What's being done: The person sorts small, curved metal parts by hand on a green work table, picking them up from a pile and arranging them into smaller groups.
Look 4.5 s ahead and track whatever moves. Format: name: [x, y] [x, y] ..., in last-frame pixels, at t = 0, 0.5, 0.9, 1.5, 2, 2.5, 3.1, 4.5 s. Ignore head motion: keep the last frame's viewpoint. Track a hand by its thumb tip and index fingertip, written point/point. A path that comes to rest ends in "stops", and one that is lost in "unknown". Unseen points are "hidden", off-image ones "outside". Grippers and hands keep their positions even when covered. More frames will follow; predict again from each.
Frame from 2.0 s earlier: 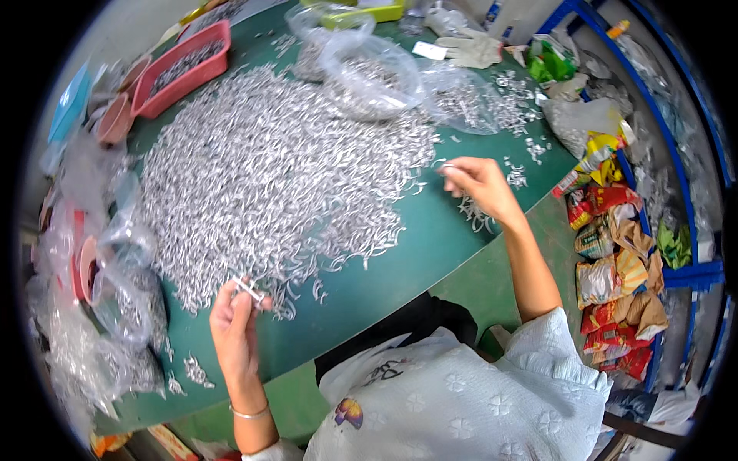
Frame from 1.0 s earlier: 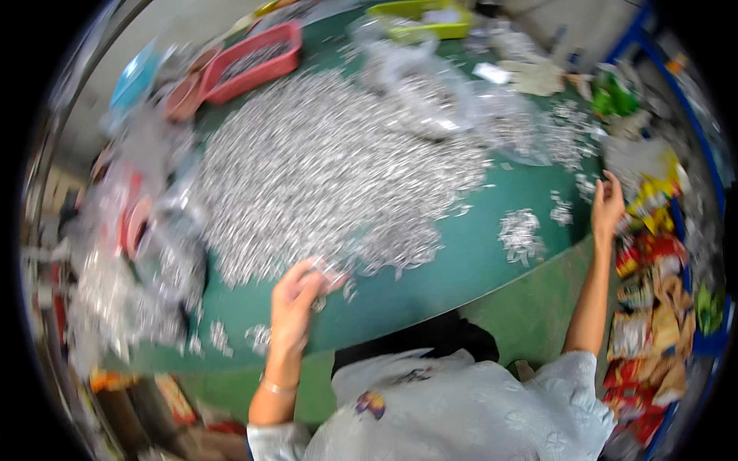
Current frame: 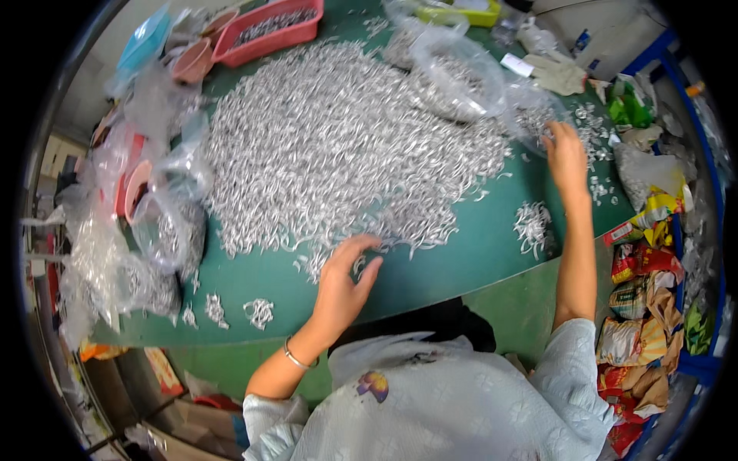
clear plastic bag with a few metal pieces: [184, 167] [184, 167] [184, 167] [184, 167] [184, 167] [184, 167] [184, 167] [187, 140]
small rounded metal piece: hidden hidden hidden hidden hidden [374, 210] [358, 224] hidden
left hand: [371, 263]/[372, 242] [375, 272]/[366, 234] [351, 278]/[361, 260] [391, 230]/[388, 209] [383, 222]/[382, 209] [371, 215]/[371, 206] [357, 232]/[356, 211] [203, 113]/[177, 117]
right hand: [544, 136]/[546, 129] [407, 247]/[404, 203] [445, 212]/[446, 204] [431, 232]/[431, 210] [403, 204]/[409, 201] [604, 188]/[606, 189] [565, 180]/[566, 174] [335, 227]/[319, 191]

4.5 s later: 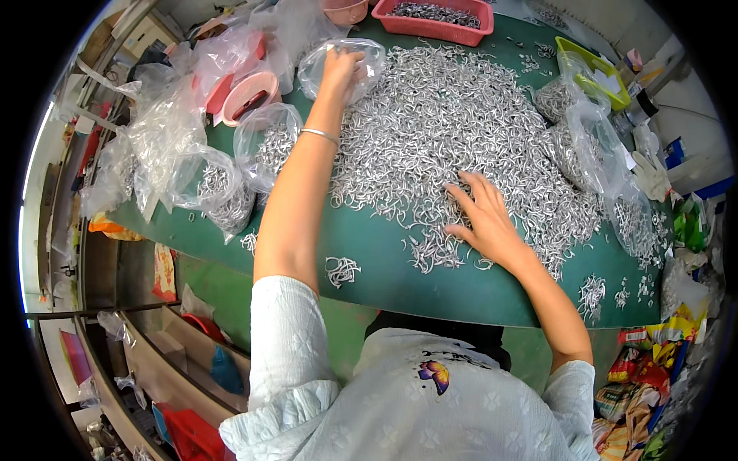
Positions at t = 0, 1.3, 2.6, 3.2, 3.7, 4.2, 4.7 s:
clear plastic bag with a few metal pieces: [341, 71] [347, 75] [347, 85] stops
left hand: [366, 56]/[330, 45] [349, 117]/[349, 116] [402, 215]/[409, 203] [429, 286]/[441, 268] [462, 264]/[474, 240] [456, 242]/[467, 223] [474, 241]/[486, 226]
right hand: [450, 223]/[453, 185] [382, 89]/[392, 83] [501, 268]/[502, 256] [491, 295]/[493, 275] [494, 287]/[495, 275] [502, 276]/[508, 266] [488, 257]/[495, 248]

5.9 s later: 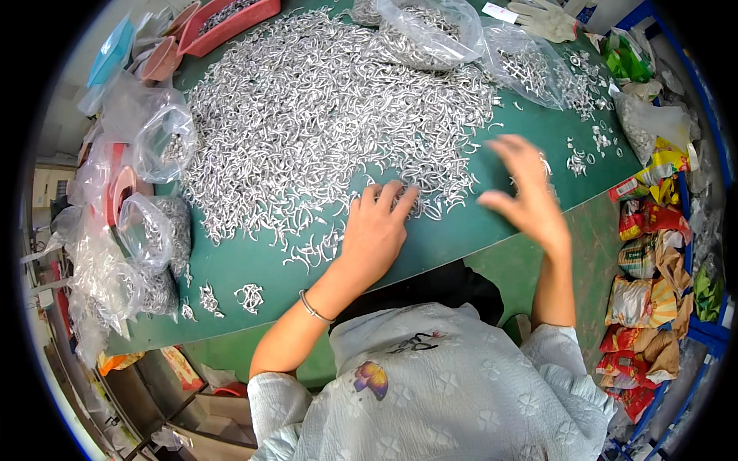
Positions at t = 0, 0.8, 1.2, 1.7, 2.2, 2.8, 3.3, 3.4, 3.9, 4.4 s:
left hand: [397, 222]/[412, 190] [284, 165]/[289, 148] [355, 230]/[349, 193] [292, 231]/[289, 222] [348, 260]/[342, 238] [381, 269]/[380, 257] [387, 265]/[382, 251] [387, 271]/[384, 257] [380, 276]/[381, 264] [370, 275]/[359, 253]
right hand: [491, 193]/[500, 144] [415, 146]/[413, 132] [385, 205]/[373, 168] [431, 154]/[426, 138] [392, 219]/[395, 213] [385, 197]/[385, 192] [367, 194]/[368, 190] [374, 190]/[373, 186] [379, 210]/[374, 199] [379, 244]/[377, 237]

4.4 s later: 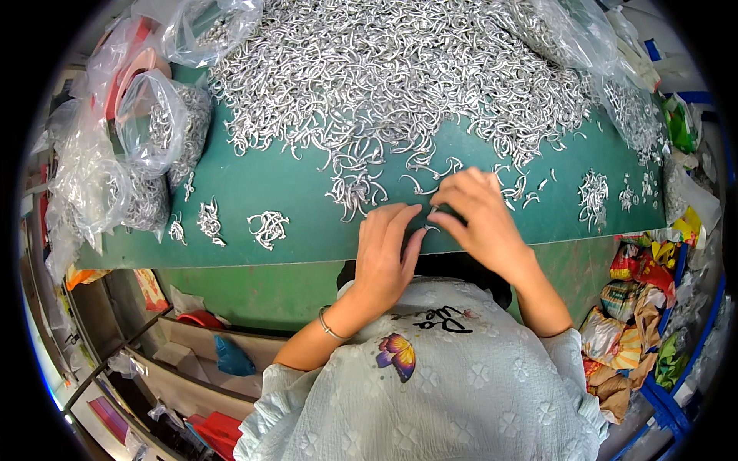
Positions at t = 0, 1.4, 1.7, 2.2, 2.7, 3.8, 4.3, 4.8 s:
left hand: [419, 235]/[420, 208] [423, 240]/[434, 227] [421, 237]/[423, 217] [433, 240]/[434, 221] [422, 246]/[434, 218] [417, 238]/[438, 218] [431, 243]/[448, 227] [436, 245]/[453, 228]
right hand: [441, 205]/[443, 197] [486, 148]/[488, 140] [437, 205]/[440, 199] [450, 202]/[456, 196] [465, 203]/[468, 184] [547, 195]/[552, 185] [505, 201]/[509, 193] [528, 194]/[532, 185]

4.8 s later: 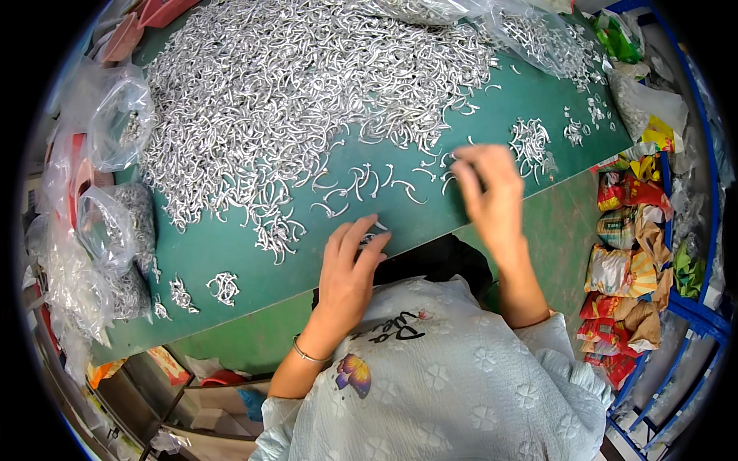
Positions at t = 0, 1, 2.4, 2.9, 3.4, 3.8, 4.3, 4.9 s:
handful of small metal parts: [370, 236] hidden hidden [378, 226] [423, 205] [436, 205] [425, 212] [462, 263]
left hand: [377, 254]/[385, 234] [378, 254]/[393, 228] [335, 246]/[344, 222] [356, 240]/[374, 209] [369, 235]/[370, 225] [412, 207]/[414, 193] [403, 235]/[431, 235] [471, 245]/[482, 250]
right hand: [454, 172]/[455, 161] [443, 197]/[448, 163] [368, 260]/[365, 232] [394, 233]/[395, 221] [421, 213]/[427, 200] [430, 217]/[435, 193] [418, 235]/[415, 221] [573, 174]/[573, 168]

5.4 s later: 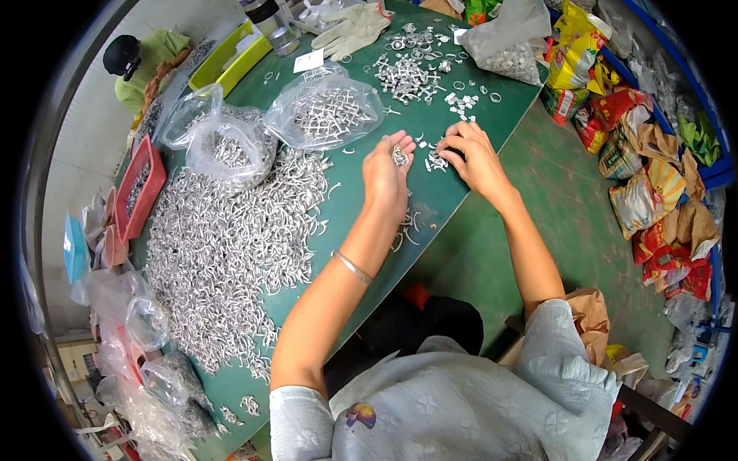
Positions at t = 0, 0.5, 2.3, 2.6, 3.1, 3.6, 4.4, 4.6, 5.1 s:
handful of small metal parts: [399, 156] [433, 154] stops
left hand: [384, 136]/[404, 135] [408, 126]/[415, 121] [240, 412]/[231, 410] [258, 400]/[240, 397] [288, 373]/[263, 363] [287, 372]/[262, 362] [278, 377]/[266, 369] [279, 378]/[267, 371] [286, 381]/[271, 374]
right hand: [443, 154]/[441, 148] [447, 151]/[449, 146] [311, 332]/[298, 329] [294, 363]/[273, 356] [292, 289]/[281, 288] [295, 353]/[287, 351] [298, 355]/[289, 351] [284, 365]/[273, 361] [261, 340]/[256, 338]

